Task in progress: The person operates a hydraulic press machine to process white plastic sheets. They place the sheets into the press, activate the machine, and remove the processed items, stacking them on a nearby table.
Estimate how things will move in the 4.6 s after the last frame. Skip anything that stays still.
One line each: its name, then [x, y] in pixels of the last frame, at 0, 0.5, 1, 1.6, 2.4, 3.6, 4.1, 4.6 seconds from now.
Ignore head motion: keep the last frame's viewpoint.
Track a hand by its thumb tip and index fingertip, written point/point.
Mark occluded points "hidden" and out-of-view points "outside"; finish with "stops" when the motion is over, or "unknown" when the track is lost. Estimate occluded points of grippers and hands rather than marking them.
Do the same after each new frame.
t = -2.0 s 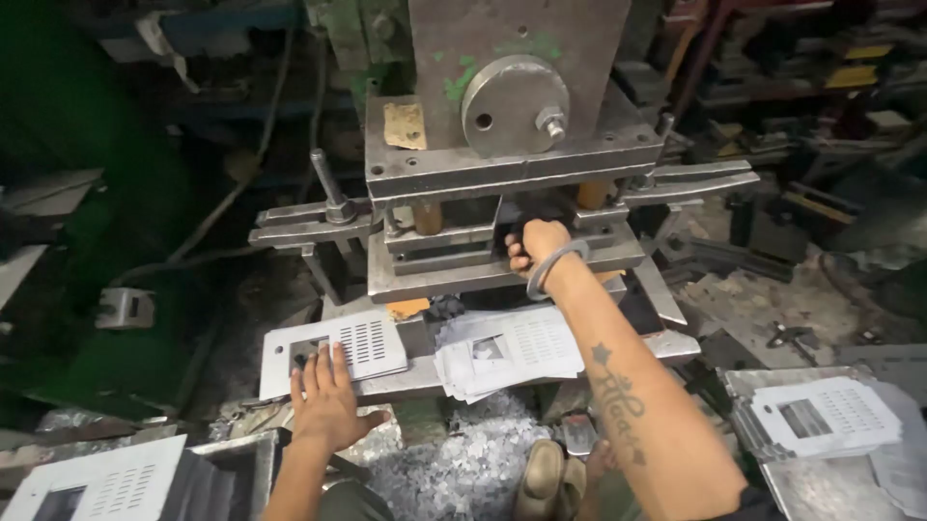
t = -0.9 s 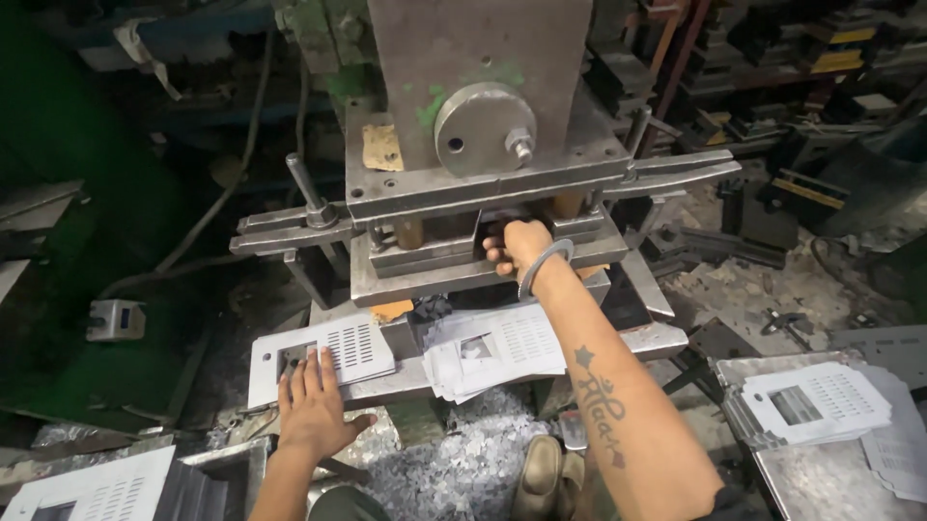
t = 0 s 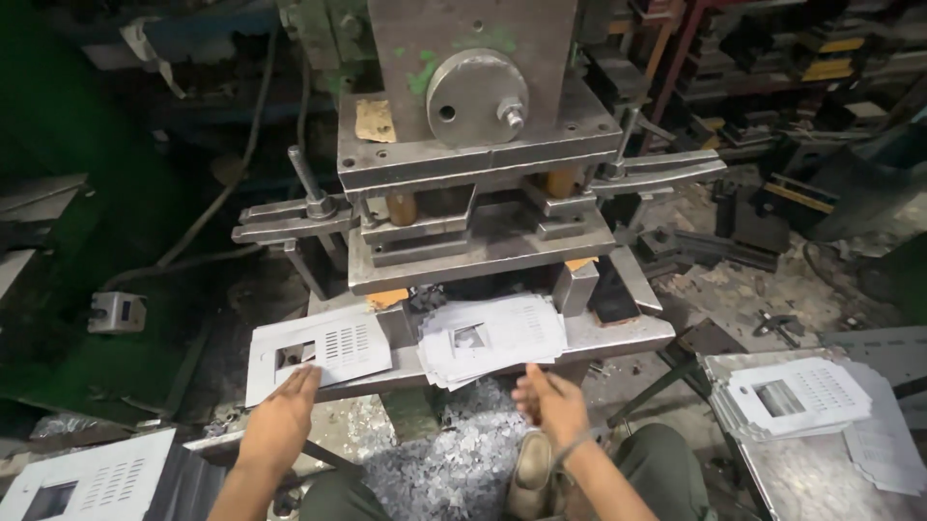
white slotted sheet: [319, 352] [324, 347] [318, 342] [318, 412] [498, 283] [494, 208] stops
left hand: [299, 407]/[312, 364] [312, 379]/[306, 341] [306, 378]/[305, 357] [332, 426]/[318, 407] [342, 400]/[305, 346] [357, 412]/[298, 345] [357, 409]/[300, 344] [318, 410]/[300, 352]
right hand: [530, 368]/[521, 385] [504, 421]/[497, 436] [508, 456]/[501, 469] [507, 473]/[500, 480] [533, 301]/[525, 291] [497, 228]/[487, 228] [493, 221]/[487, 227] [503, 218]/[493, 216]

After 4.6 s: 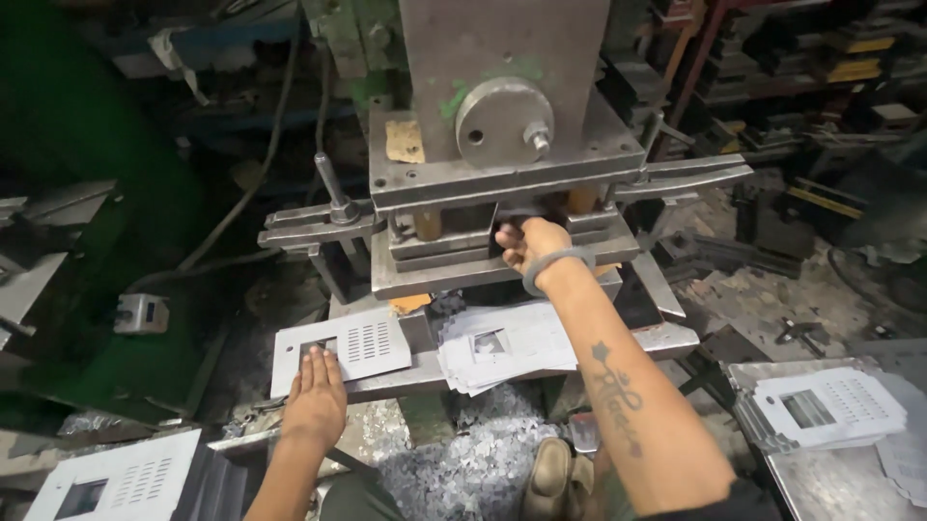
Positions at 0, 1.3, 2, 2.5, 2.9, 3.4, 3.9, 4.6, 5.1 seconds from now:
white slotted sheet: [514, 214] hidden [509, 339] [509, 339] [509, 339] [509, 339] hidden hidden hidden
white slotted sheet: [340, 347] [511, 318] [514, 211] [512, 212] [511, 218] [509, 226] [504, 337] stops
white slotted sheet: hidden [340, 347] [340, 347] [340, 347] [340, 347] [340, 347] [338, 345] [420, 449] [506, 268]
left hand: [339, 414]/[322, 357] [375, 354]/[350, 328] [402, 401]/[339, 344] [402, 402]/[339, 341] [393, 405]/[341, 342] [381, 405]/[337, 343] [322, 386]/[327, 361] [413, 507]/[416, 460] [384, 422]/[336, 351]
right hand: [522, 224]/[512, 223] [542, 342]/[533, 333] [525, 226]/[512, 227] [515, 231]/[505, 234] [516, 226]/[504, 229] [520, 231]/[519, 240] [531, 377]/[524, 395] [462, 457]/[451, 464] [540, 282]/[533, 281]

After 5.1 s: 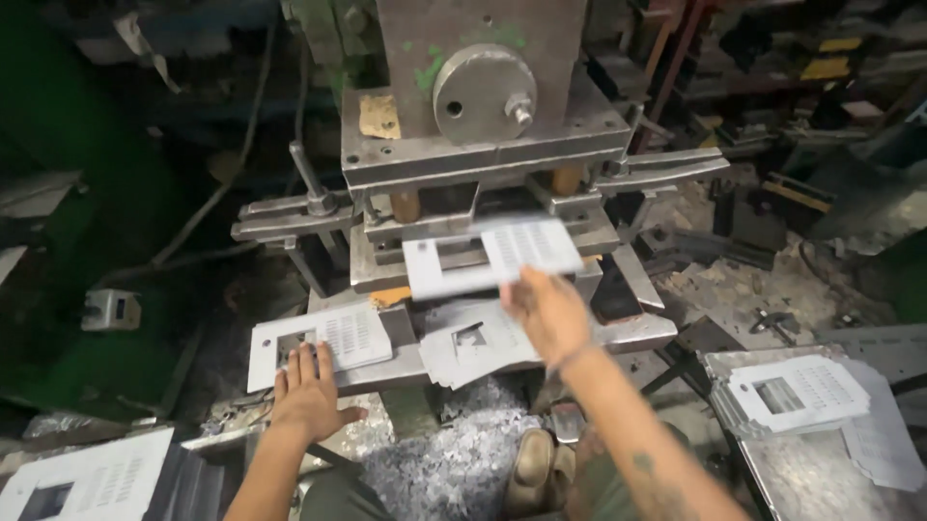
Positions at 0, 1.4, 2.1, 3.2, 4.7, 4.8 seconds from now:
white slotted sheet: [492, 256] [496, 201] [481, 223] [489, 328] stops
white slotted sheet: [320, 344] [320, 344] [320, 344] [426, 412] [497, 200] [491, 203]
left hand: [368, 416]/[318, 344] [362, 415]/[317, 337] [311, 391]/[311, 331] [393, 456]/[415, 409] [355, 419]/[319, 341] [355, 419]/[320, 341]
right hand: [527, 271]/[520, 270] [502, 219]/[490, 217] [508, 229]/[504, 238] [454, 425]/[444, 421] [508, 224]/[498, 220] [503, 218]/[497, 215]

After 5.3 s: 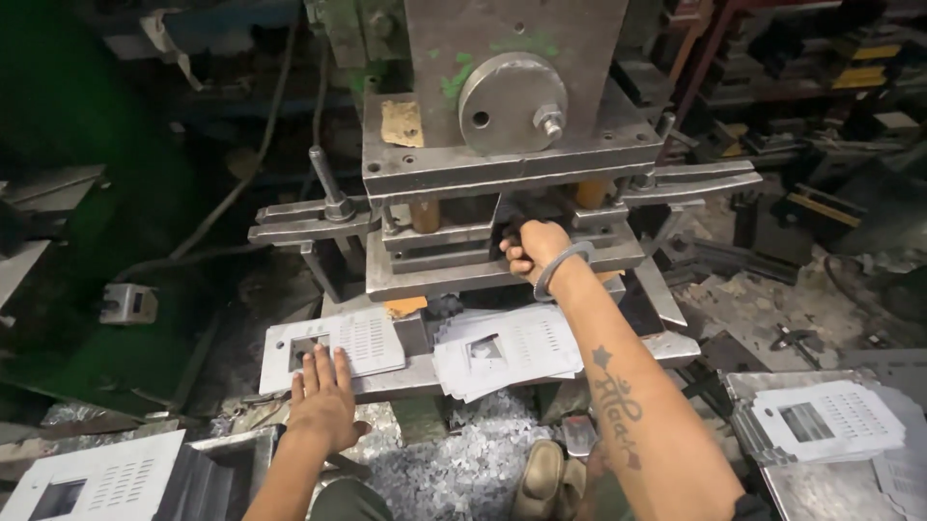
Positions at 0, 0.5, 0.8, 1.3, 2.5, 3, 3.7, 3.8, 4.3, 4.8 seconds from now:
white slotted sheet: [513, 213] [514, 219] [514, 217] [525, 317] [506, 346] stops
white slotted sheet: [333, 349] [333, 349] [333, 349] [336, 345] [514, 292] [517, 225] [513, 215] [514, 216] [516, 224] [519, 217]
white slotted sheet: hidden hidden hidden hidden [334, 349] [334, 349] [334, 349] [334, 349] [338, 345] [333, 392]
left hand: [368, 433]/[333, 348] [359, 426]/[333, 347] [346, 418]/[332, 348] [313, 383]/[332, 348] [377, 412]/[334, 350] [381, 417]/[332, 346] [379, 412]/[334, 343] [375, 414]/[334, 343] [322, 389]/[331, 356] [329, 431]/[328, 397]
right hand: [514, 227]/[511, 234] [521, 233]/[510, 233] [525, 231]/[513, 226] [561, 348]/[552, 354] [551, 307]/[546, 305] [515, 236]/[501, 245] [520, 236]/[511, 236] [521, 237]/[511, 238] [521, 236]/[509, 239] [532, 228]/[525, 233]

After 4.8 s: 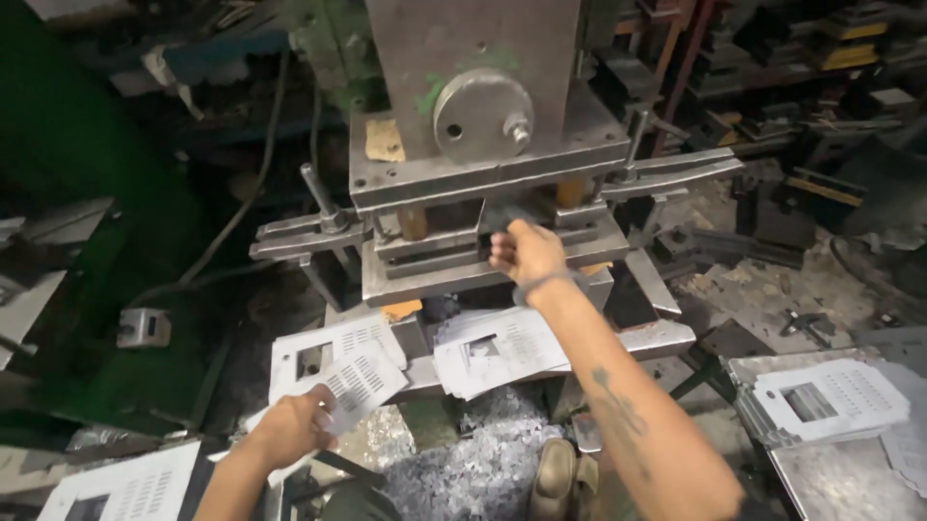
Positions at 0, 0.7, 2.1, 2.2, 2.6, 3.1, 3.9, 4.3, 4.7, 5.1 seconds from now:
white slotted sheet: [501, 221] [501, 347] [501, 347] [501, 347] [501, 347] [501, 347] hidden hidden hidden hidden
white slotted sheet: [330, 405] [418, 419] [499, 219] [494, 222] [496, 219] [497, 229] [494, 347] stops
white slotted sheet: [333, 347] [333, 347] [333, 347] [333, 347] [333, 347] [332, 360] [329, 438] [438, 408] [493, 249] [496, 223]
left hand: [328, 444]/[325, 410] [420, 480]/[421, 428] [356, 420]/[333, 363] [359, 419]/[335, 360] [331, 408]/[338, 362] [318, 390]/[341, 364] [322, 459]/[334, 431] [418, 431]/[413, 395] [366, 410]/[335, 358] [366, 416]/[338, 360]
right hand: [515, 231]/[508, 236] [492, 435]/[475, 429] [509, 236]/[496, 239] [503, 239]/[491, 242] [507, 239]/[495, 243] [507, 237]/[496, 233] [513, 416]/[509, 431] [480, 412]/[470, 409] [533, 257]/[527, 261] [496, 232]/[483, 240]

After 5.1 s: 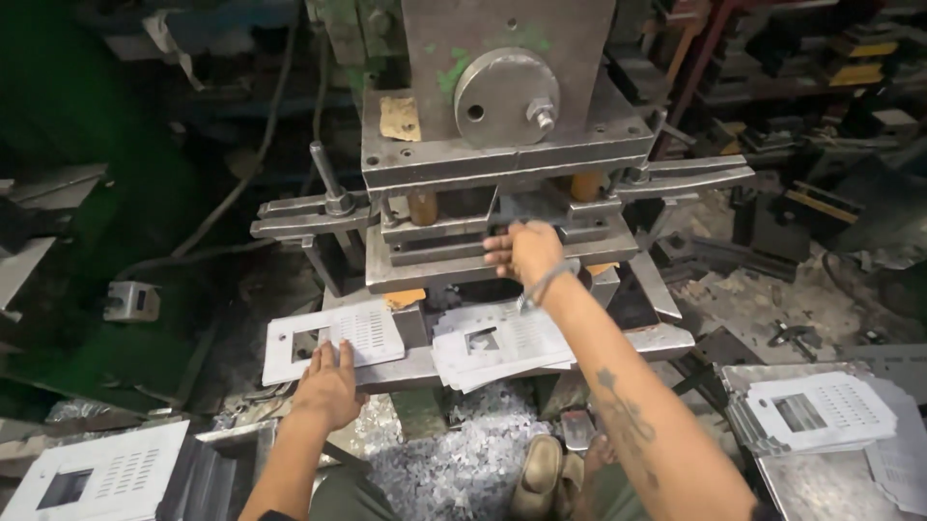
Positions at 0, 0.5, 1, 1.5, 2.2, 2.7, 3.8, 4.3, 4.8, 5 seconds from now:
white slotted sheet: [514, 213] [514, 210] [512, 211] [509, 215] [509, 264] [505, 337] stops
white slotted sheet: [333, 340] [333, 340] [333, 340] [333, 340] [328, 352] [378, 417] [506, 231] [513, 210] stops
left hand: [365, 398]/[340, 339] [364, 391]/[341, 338] [364, 394]/[340, 340] [322, 379]/[341, 342] [324, 391]/[326, 357] [377, 462]/[374, 416] [343, 419]/[323, 363] stops
right hand: [512, 222]/[497, 230] [528, 231]/[516, 225] [516, 230]/[506, 231] [516, 233]/[502, 234] [541, 287]/[535, 297] [483, 426]/[473, 428] [541, 244]/[534, 248] [523, 224]/[516, 223] stops

